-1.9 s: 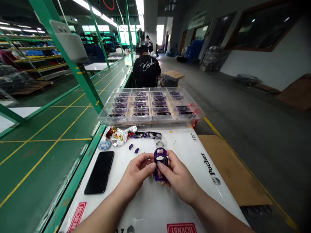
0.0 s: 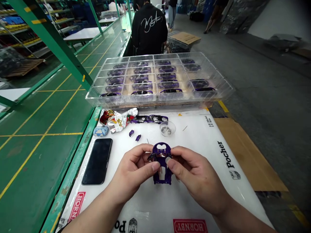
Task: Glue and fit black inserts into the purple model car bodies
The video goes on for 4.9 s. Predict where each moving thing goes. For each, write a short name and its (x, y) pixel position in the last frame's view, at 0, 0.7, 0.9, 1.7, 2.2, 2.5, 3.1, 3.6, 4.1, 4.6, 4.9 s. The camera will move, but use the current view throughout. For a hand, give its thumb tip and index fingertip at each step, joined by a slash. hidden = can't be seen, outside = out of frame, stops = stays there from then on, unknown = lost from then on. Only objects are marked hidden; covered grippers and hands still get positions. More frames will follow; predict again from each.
purple model car body: (162, 163) (159, 162) (156, 156) (160, 155) stops
thin wooden toothpick: (185, 128) (185, 128) (185, 128) (175, 128) (172, 130) (172, 130) (175, 128) (176, 130) (169, 141) stops
left hand: (160, 165)/(159, 153) (155, 158)/(156, 152) (154, 151)/(153, 147) (162, 153)/(161, 154) (162, 152)/(162, 155) (162, 152)/(162, 154) (160, 150)/(160, 152) (159, 149)/(159, 150) (160, 151)/(159, 150) stops
right hand: (165, 159)/(160, 159) (169, 155)/(161, 151) (184, 133)/(181, 133) (180, 129)/(180, 129) (175, 128)/(175, 129) (175, 129)/(174, 129) (179, 126)/(180, 127) (182, 128)/(184, 129) (176, 139)/(175, 139) stops

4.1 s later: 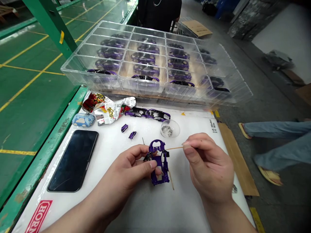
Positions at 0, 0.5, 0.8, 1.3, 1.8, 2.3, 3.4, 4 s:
thin wooden toothpick: (175, 148) (172, 148) (172, 148) (173, 148) (172, 148) (174, 147) (174, 134) (175, 132)
right hand: (183, 147)/(184, 147) (179, 147)/(179, 147) (179, 147)/(180, 147) (180, 147)/(180, 147) (179, 147)/(179, 147) (182, 146)/(183, 146) (179, 132)/(177, 133) (180, 130)/(180, 132)

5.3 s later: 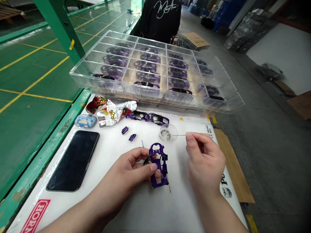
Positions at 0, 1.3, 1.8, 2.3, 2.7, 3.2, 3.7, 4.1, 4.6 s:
purple model car body: (158, 165) (159, 166) (159, 166) (159, 166) (159, 166) (162, 171) (162, 173) (164, 177) (152, 155)
thin wooden toothpick: (180, 135) (161, 157) (160, 158) (164, 156) (195, 130) (188, 132) hidden hidden hidden
thin wooden toothpick: (169, 184) (169, 184) (169, 184) (169, 184) (169, 184) (169, 184) (169, 184) (169, 184) (162, 176)
left hand: (162, 164)/(157, 159) (166, 169)/(160, 161) (167, 170)/(160, 162) (166, 168)/(160, 161) (163, 167)/(157, 160) (166, 176)/(159, 162) (165, 184)/(159, 162) (166, 185)/(161, 164) (149, 163)/(146, 145)
right hand: (187, 135)/(186, 136) (169, 158)/(169, 156) (168, 159)/(169, 156) (175, 156)/(176, 154) (202, 128)/(199, 130) (193, 128)/(189, 130) (195, 146)/(185, 139) (182, 160)/(169, 154) (164, 172)/(166, 175)

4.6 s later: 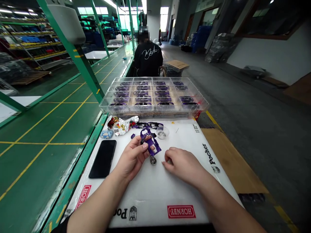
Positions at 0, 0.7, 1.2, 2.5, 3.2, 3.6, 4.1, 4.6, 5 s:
purple model car body: (151, 142) (159, 153) (161, 156) (159, 158) hidden hidden (158, 150) (164, 152) (165, 153)
thin wooden toothpick: (163, 162) (172, 144) (169, 144) (165, 146) hidden hidden (167, 144) (164, 148) (165, 148)
left hand: (149, 144)/(147, 138) (157, 157)/(157, 146) (160, 160)/(159, 150) (161, 161)/(158, 156) unknown
right hand: (165, 161)/(167, 163) (177, 145)/(176, 140) (174, 150)/(172, 147) (171, 150)/(170, 147) unknown

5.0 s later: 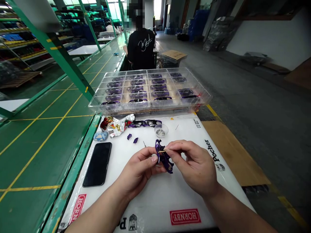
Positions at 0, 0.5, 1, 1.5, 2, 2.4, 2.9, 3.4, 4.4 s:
purple model car body: (164, 156) (164, 159) (163, 162) (162, 163) (162, 160) (157, 156) (158, 151) (159, 149) (162, 153)
thin wooden toothpick: (163, 151) (162, 152) (163, 154) (162, 154) (162, 153) (171, 149) (173, 170) stops
left hand: (160, 157)/(161, 154) (162, 160)/(161, 157) (164, 162)/(160, 160) (165, 162)/(159, 160) (164, 162)/(159, 158) (163, 165)/(156, 153) (153, 158)/(157, 151) (151, 152)/(149, 147) (159, 160)/(155, 164)
right hand: (168, 150)/(168, 150) (167, 152)/(167, 150) (167, 152)/(167, 152) (166, 153)/(166, 152) (167, 151)/(168, 152) (177, 147)/(179, 146) (166, 146)/(164, 147) (171, 146)/(169, 146) (168, 144)/(171, 143)

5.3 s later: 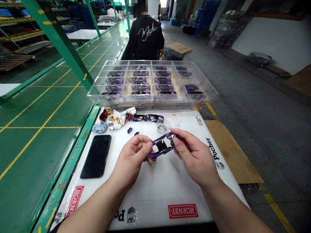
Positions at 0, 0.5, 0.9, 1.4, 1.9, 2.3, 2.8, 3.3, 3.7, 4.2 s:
purple model car body: (162, 146) (161, 144) (158, 144) (160, 140) (161, 142) (161, 146) (160, 148) (165, 157) (168, 162) (169, 159)
left hand: (155, 142)/(151, 143) (155, 142)/(147, 146) (154, 141)/(146, 146) (157, 146)/(149, 140) (155, 152)/(149, 134) (157, 154)/(152, 139) (156, 156)/(156, 143) (162, 167)/(158, 148) (165, 174)/(162, 152) (167, 173)/(162, 150)
right hand: (174, 139)/(168, 131) (168, 141)/(166, 131) (167, 142)/(164, 135) (171, 142)/(169, 131) (176, 141)/(171, 130) (178, 142)/(171, 133) (175, 144)/(168, 134) (165, 172)/(166, 144) (165, 174)/(170, 151) (167, 173)/(169, 148)

